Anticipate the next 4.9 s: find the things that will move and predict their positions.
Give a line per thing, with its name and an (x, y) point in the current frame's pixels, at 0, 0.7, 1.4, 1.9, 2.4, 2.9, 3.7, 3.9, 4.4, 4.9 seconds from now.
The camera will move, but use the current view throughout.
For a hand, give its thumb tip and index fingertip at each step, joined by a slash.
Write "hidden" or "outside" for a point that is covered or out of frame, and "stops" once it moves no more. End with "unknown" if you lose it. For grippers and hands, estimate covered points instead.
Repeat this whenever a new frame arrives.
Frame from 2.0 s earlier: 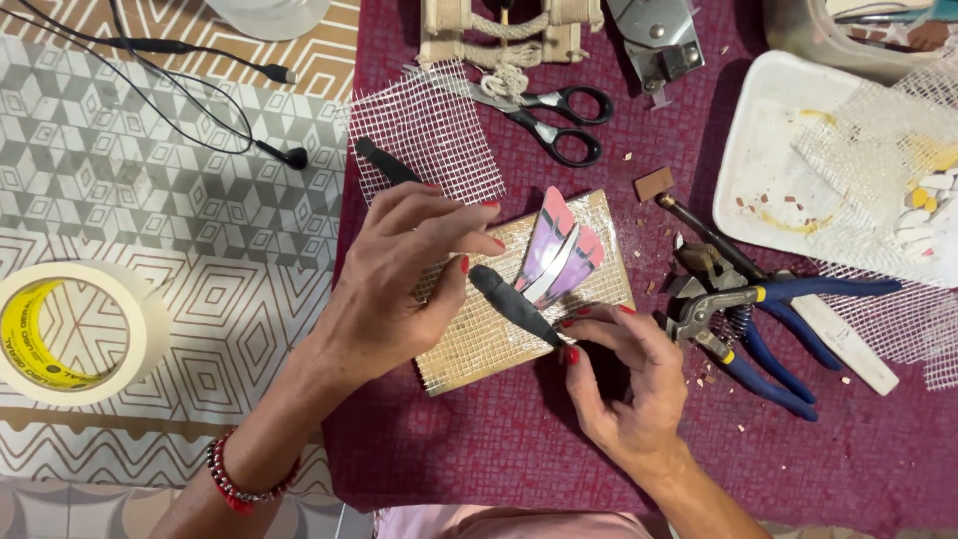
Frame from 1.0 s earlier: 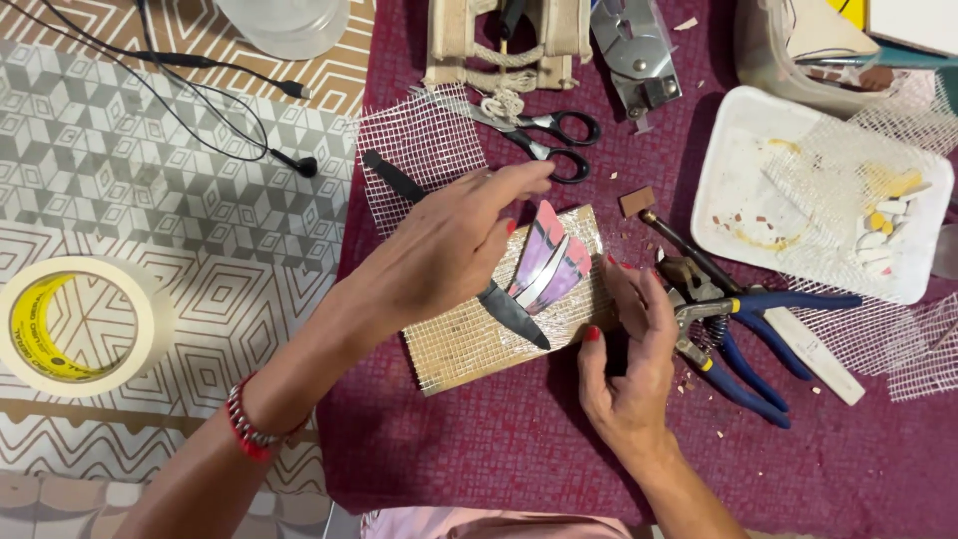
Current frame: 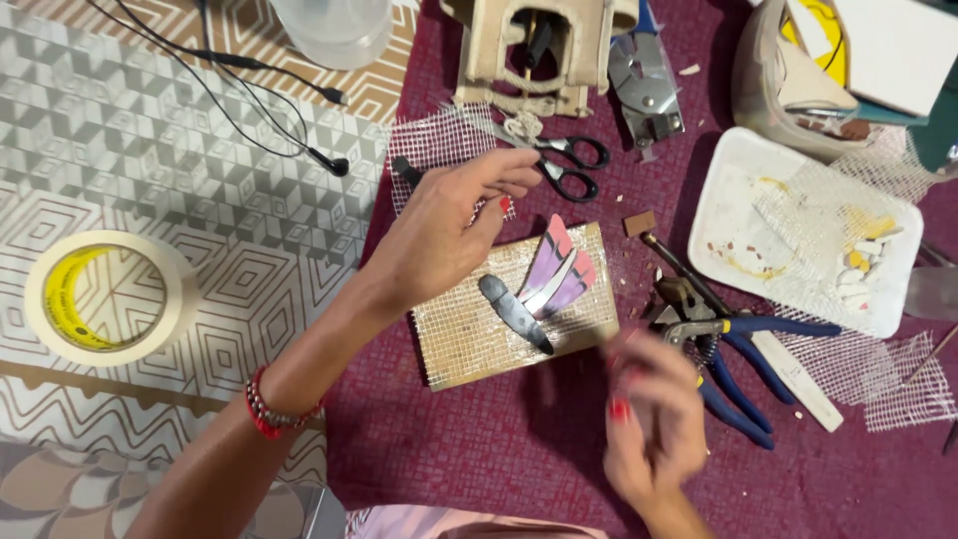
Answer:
left hand: (496, 207)/(536, 156) (380, 186)/(395, 159) (396, 196)/(426, 176) (402, 195)/(440, 176) (421, 199)/(463, 182) (425, 208)/(469, 192) (462, 256)/(489, 216) (473, 303)/(495, 243) (489, 316)/(493, 256) (492, 314)/(502, 257)
right hand: (624, 403)/(625, 389) (691, 312)/(687, 307) (681, 308)/(668, 307) (677, 316)/(659, 316) (687, 312)/(661, 308) (671, 309)/(654, 305) (607, 237)/(595, 229) (573, 213)/(568, 207) (553, 218)/(553, 206) (553, 220)/(555, 212)

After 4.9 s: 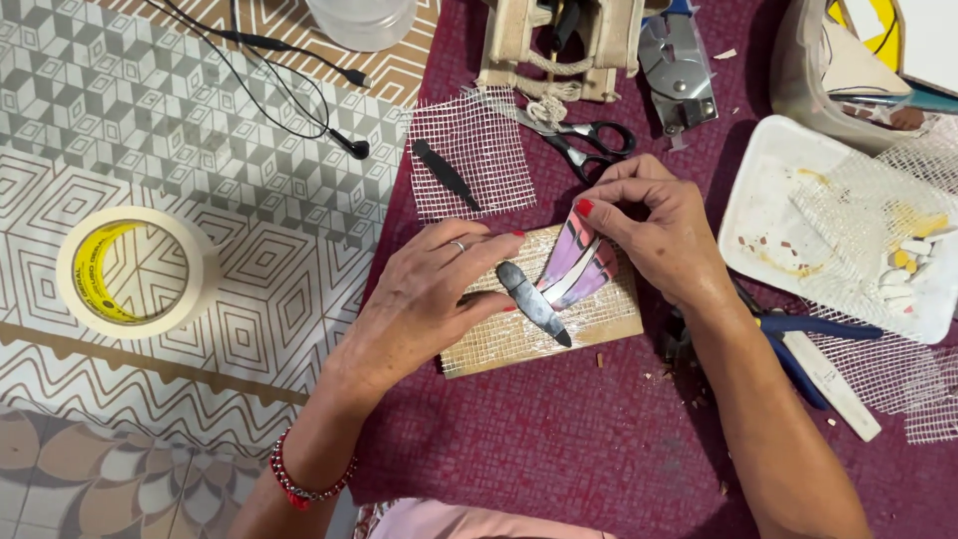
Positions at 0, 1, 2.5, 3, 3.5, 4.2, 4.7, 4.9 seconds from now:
left hand: (512, 300)/(523, 242) (510, 294)/(527, 243) (508, 292)/(528, 242) (509, 292)/(529, 245) (508, 292)/(529, 242) (487, 293)/(541, 251) (518, 307)/(549, 250) (503, 303)/(552, 245)
right hand: (577, 206)/(580, 198) (574, 187)/(580, 210) (571, 198)/(574, 199) (567, 202)/(571, 192) (566, 201)/(569, 195) (605, 207)/(601, 201) (585, 273)/(596, 226) (577, 281)/(597, 229)

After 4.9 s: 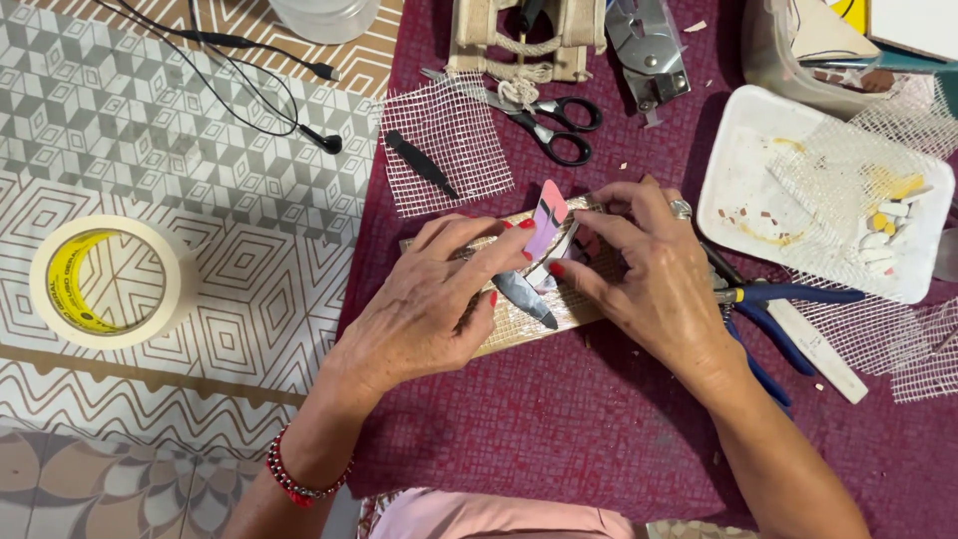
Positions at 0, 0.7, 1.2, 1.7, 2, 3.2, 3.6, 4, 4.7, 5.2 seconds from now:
left hand: (485, 292)/(528, 230) (478, 288)/(530, 231) (499, 306)/(508, 207) (495, 298)/(514, 217) (497, 303)/(520, 221) (507, 300)/(532, 237) stops
right hand: (558, 265)/(575, 212) (576, 226)/(576, 220) (590, 209)/(590, 212) (577, 229)/(581, 214) (576, 239)/(578, 210) (560, 271)/(574, 206) (557, 267)/(579, 213) (571, 256)/(583, 189) (563, 261)/(574, 214) (562, 261)/(578, 214)

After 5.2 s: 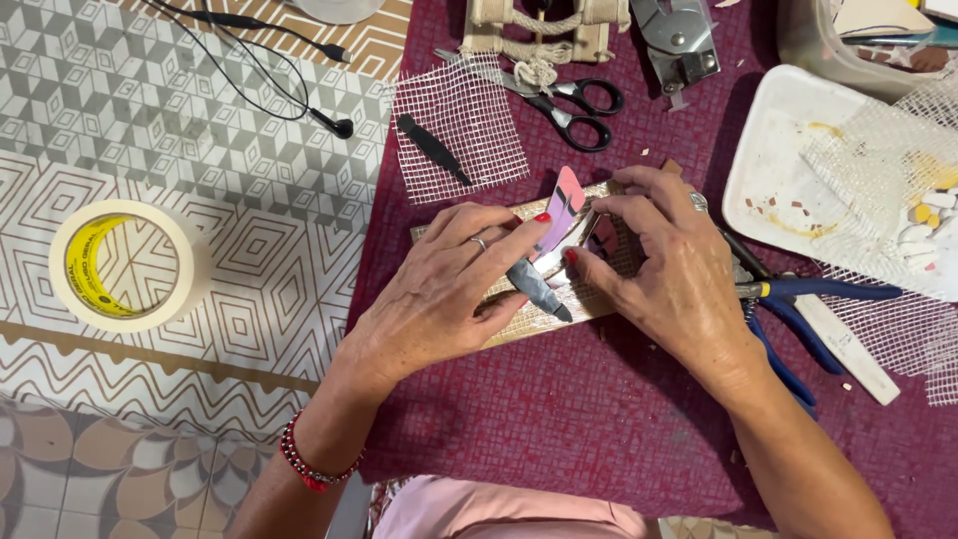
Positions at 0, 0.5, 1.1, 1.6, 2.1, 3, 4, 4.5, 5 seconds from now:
left hand: (521, 292)/(545, 228) (487, 258)/(513, 197) (492, 252)/(524, 205) (500, 258)/(530, 208) (530, 304)/(543, 219) stops
right hand: (577, 251)/(596, 203) (569, 309)/(576, 285) (546, 336)/(534, 319) (537, 334)/(534, 325) (600, 270)/(603, 235) (602, 263)/(609, 230) (603, 250)/(613, 203) (603, 252)/(610, 200) (598, 259)/(611, 207)

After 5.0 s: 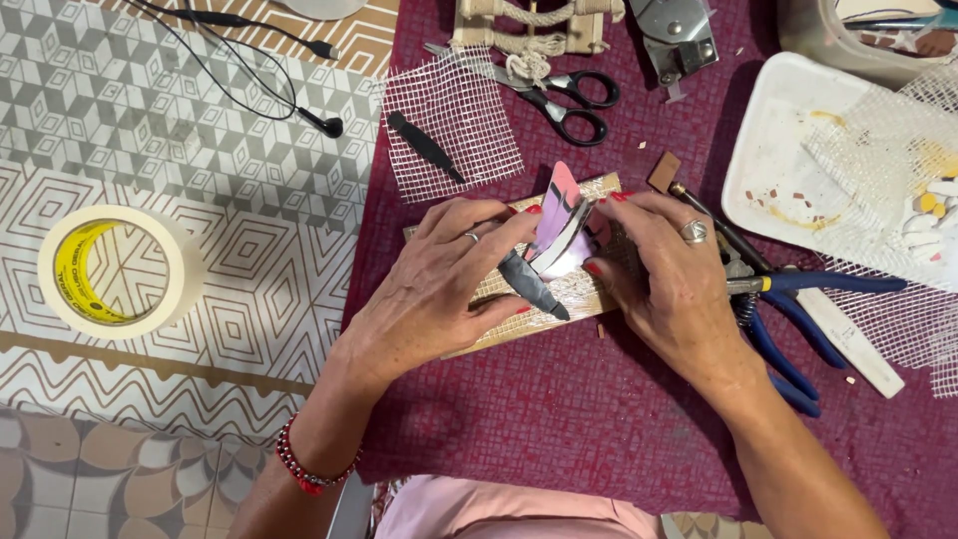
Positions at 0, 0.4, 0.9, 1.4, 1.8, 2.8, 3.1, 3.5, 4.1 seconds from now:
left hand: (521, 304)/(535, 220) (522, 302)/(535, 220) (520, 298)/(538, 219) (521, 297)/(536, 220) (520, 295)/(537, 222) (522, 295)/(535, 218) (525, 297)/(531, 222) (521, 250)/(541, 193) (500, 244)/(553, 212)
right hand: (594, 256)/(607, 203) (594, 255)/(607, 204) (617, 260)/(638, 139) (617, 270)/(642, 145) (612, 259)/(632, 161) (571, 272)/(590, 230) (568, 279)/(615, 200) (568, 282)/(638, 177) (571, 277)/(659, 173)

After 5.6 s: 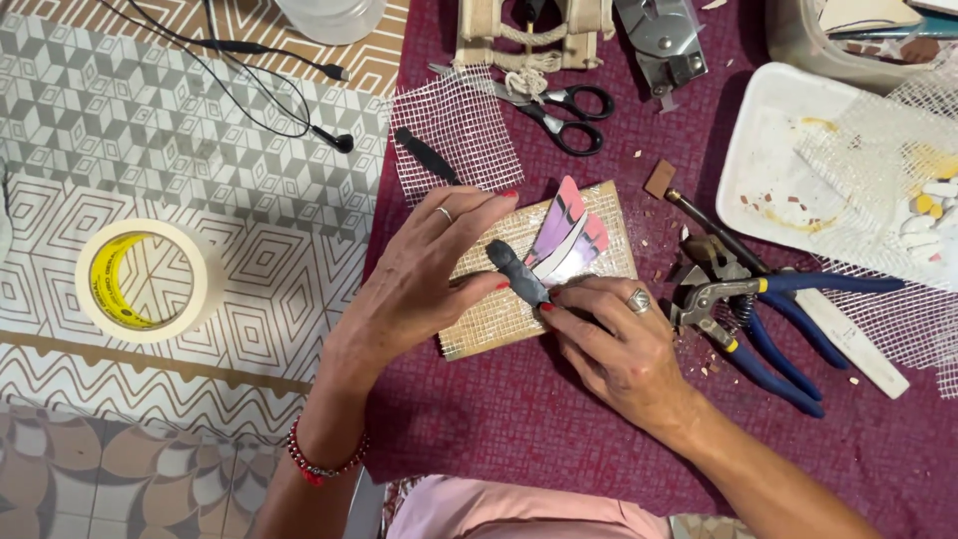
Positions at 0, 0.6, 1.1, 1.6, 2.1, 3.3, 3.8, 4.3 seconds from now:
left hand: (504, 279)/(514, 199) (503, 276)/(512, 205) (506, 277)/(511, 203) (505, 279)/(517, 203) (499, 273)/(533, 215) (495, 272)/(530, 221) (470, 252)/(509, 197) (468, 225)/(493, 191)
right hand: (557, 326)/(547, 309) (567, 336)/(618, 295) (569, 327)/(609, 303) (560, 329)/(605, 292) (594, 324)/(605, 279) (602, 322)/(615, 272) (607, 314)/(628, 273) (618, 300)/(644, 306)

